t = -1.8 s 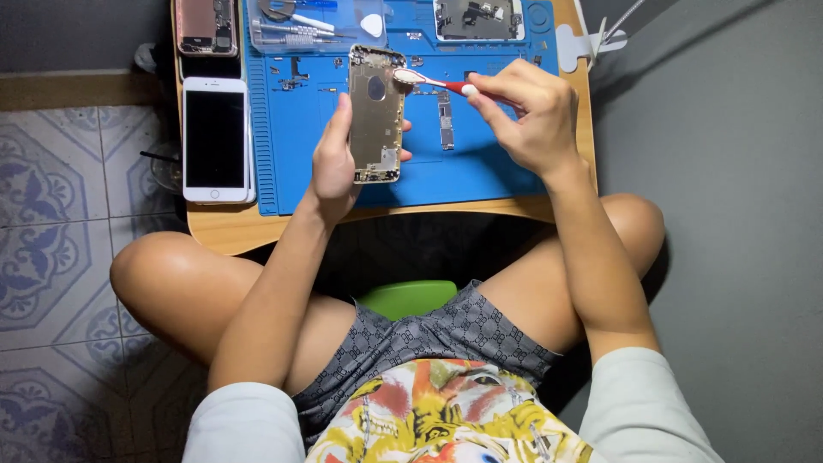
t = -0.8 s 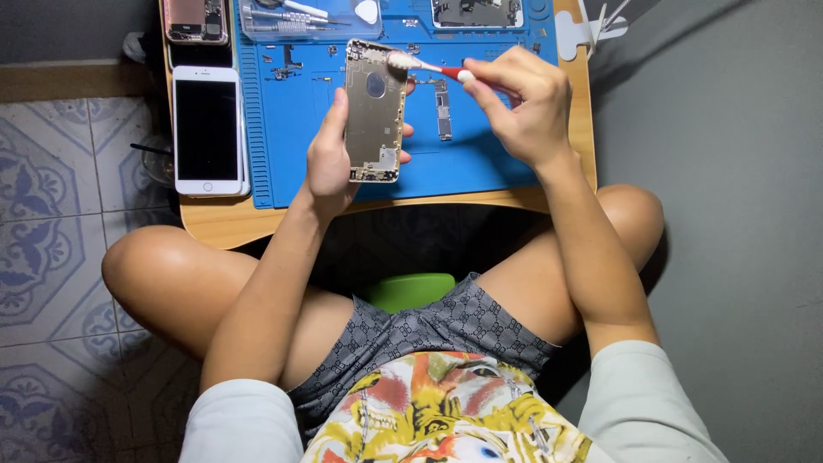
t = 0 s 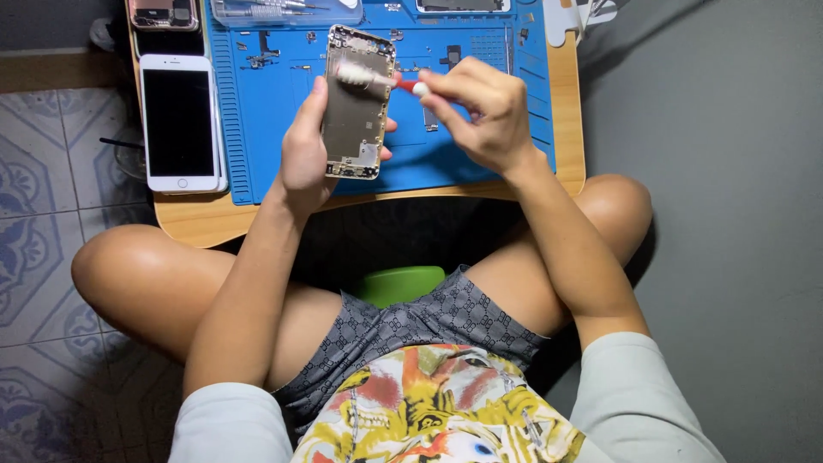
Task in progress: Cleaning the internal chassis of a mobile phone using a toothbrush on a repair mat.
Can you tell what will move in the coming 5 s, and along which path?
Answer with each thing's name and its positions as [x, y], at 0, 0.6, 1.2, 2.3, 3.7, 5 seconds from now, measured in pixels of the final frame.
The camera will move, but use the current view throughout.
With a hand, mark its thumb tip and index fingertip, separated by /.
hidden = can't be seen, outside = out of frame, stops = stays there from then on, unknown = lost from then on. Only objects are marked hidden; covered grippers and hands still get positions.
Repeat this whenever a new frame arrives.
gold phone chassis: [358, 103] [365, 101] [362, 96] [331, 75] [317, 72] [327, 80]
red and white toothbrush: [409, 86] [412, 77] [389, 108] [415, 109] [433, 96] [428, 89]
left hand: [320, 80]/[382, 89] [344, 87]/[370, 52] [377, 114]/[322, 32] [336, 87]/[276, 29] [308, 74]/[222, 27] [312, 75]/[241, 32]
right hand: [423, 96]/[420, 77] [422, 93]/[416, 81] [413, 127]/[392, 110] [436, 125]/[415, 103] [450, 112]/[437, 94] [444, 109]/[432, 83]

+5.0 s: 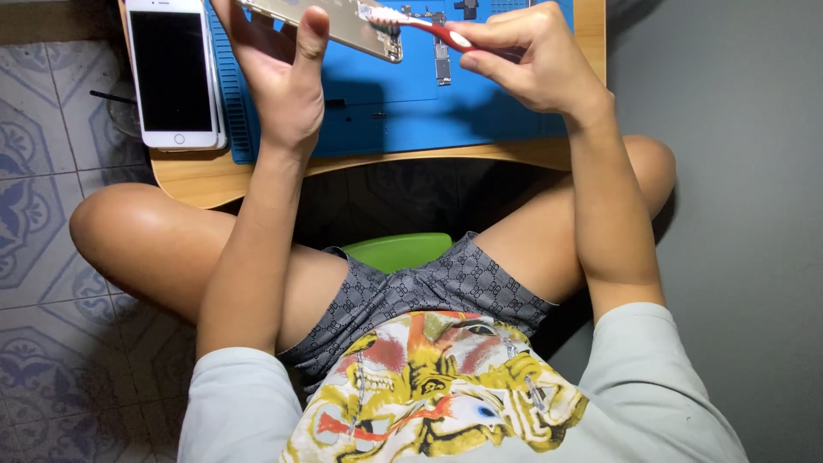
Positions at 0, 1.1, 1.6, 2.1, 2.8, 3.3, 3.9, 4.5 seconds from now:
gold phone chassis: [332, 21] [333, 14] [339, 37] [364, 64] [374, 73] [364, 68] [367, 69] [349, 64]
red and white toothbrush: [442, 33] [427, 35] [408, 73] [404, 77] [431, 13] [453, 4] [429, 18] [439, 10]
left hand: [315, 15]/outside [287, 5]/outside outside [316, 4]/[392, 20] [334, 15]/[407, 26] [321, 9]/[404, 25] [332, 19]/[402, 31] [306, 9]/[382, 19]
right hand: [460, 56]/[447, 26] [445, 56]/[429, 32] [427, 85]/[408, 64] [418, 81]/[405, 56] [447, 23]/[451, 8] [466, 11]/outside [443, 27]/[444, 8] [452, 25]/[459, 13]

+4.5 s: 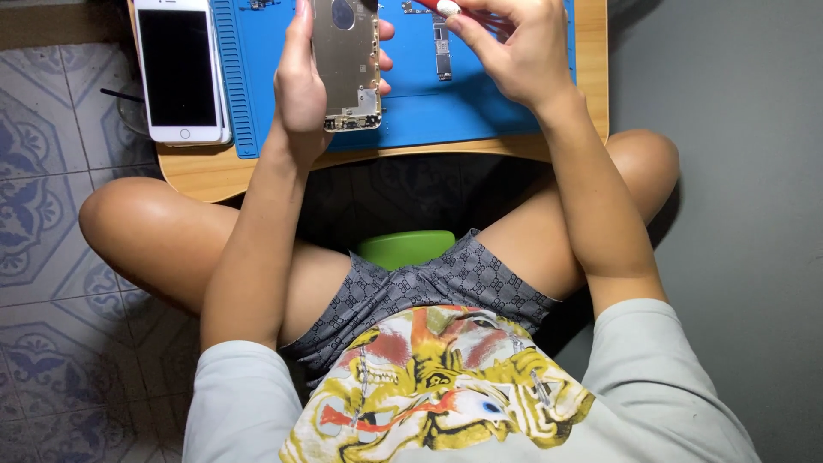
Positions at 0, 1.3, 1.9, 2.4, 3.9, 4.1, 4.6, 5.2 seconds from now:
gold phone chassis: [347, 58] [363, 63] [359, 68] [359, 62] [326, 9] outside [323, 6] outside
red and white toothbrush: [437, 5] [409, 26] [409, 21] [412, 14] [394, 51] [399, 49] [404, 51] [428, 51]
left hand: [304, 2]/[380, 13] [328, 13]/[401, 21] [324, 8]/[399, 23] [323, 18]/[390, 16] [314, 13]/outside [294, 13]/outside [327, 13]/outside outside
right hand: [450, 19]/[457, 8] [426, 32]/[421, 18] [421, 29]/[418, 13] [423, 23]/[419, 10] [430, 83]/[405, 48] [435, 80]/[410, 45] [440, 81]/[412, 48] [462, 81]/[434, 47]

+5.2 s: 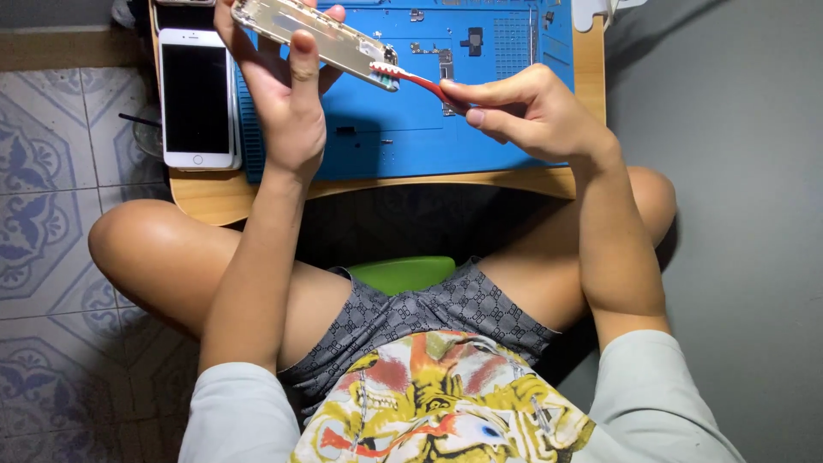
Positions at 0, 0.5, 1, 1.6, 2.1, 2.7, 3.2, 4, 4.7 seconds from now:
gold phone chassis: [319, 39] [316, 39] [313, 39] [316, 52] [355, 79] [351, 90] [359, 92] [367, 100] [372, 92]
red and white toothbrush: [438, 91] [441, 72] [444, 87] [435, 85] [428, 75] [432, 86] [447, 60] [428, 74] [412, 86]
left hand: [303, 40]/outside [296, 38]/outside [286, 36]/outside [244, 27]/outside [303, 39]/[374, 31] [323, 46]/[386, 55] [331, 45]/[400, 50] [338, 48]/[411, 54] [340, 47]/[383, 45]
right hand: [470, 120]/[444, 87] [466, 100]/[446, 69] [472, 115]/[450, 85] [453, 113]/[441, 85] [446, 95]/[431, 74] [451, 98]/[438, 82] [459, 72]/[444, 57] unknown

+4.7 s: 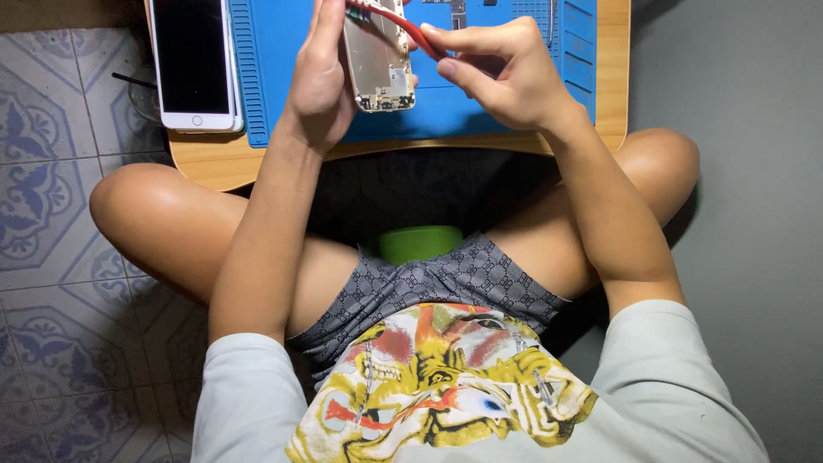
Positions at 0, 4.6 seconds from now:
red and white toothbrush: [419, 37] [457, 45]
right hand: [441, 56]/[427, 27] [469, 53]/[466, 58]

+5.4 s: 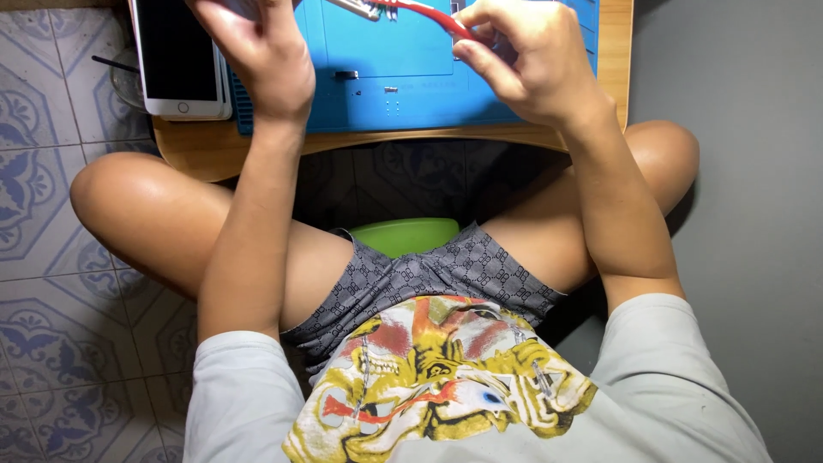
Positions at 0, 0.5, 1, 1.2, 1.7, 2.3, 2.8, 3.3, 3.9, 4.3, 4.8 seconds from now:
gold phone chassis: hidden hidden hidden outside [339, 4] [360, 33] [347, 53] [358, 51] [360, 35] [361, 31] [345, 21]
red and white toothbrush: [450, 23] [447, 26] [447, 24] [448, 18] [449, 13] [455, 1] [454, 8] outside outside [448, 22] [439, 28]
right hand: [455, 45]/[459, 32] [457, 24]/[458, 47] [455, 27]/[461, 48] [458, 24]/[460, 37] [458, 22]/[462, 31] [459, 9]/[468, 8] [460, 17]/[474, 11] [466, 7]/[482, 2] [459, 13]/[473, 8] [452, 29]/[467, 22] [445, 35]/[454, 31]

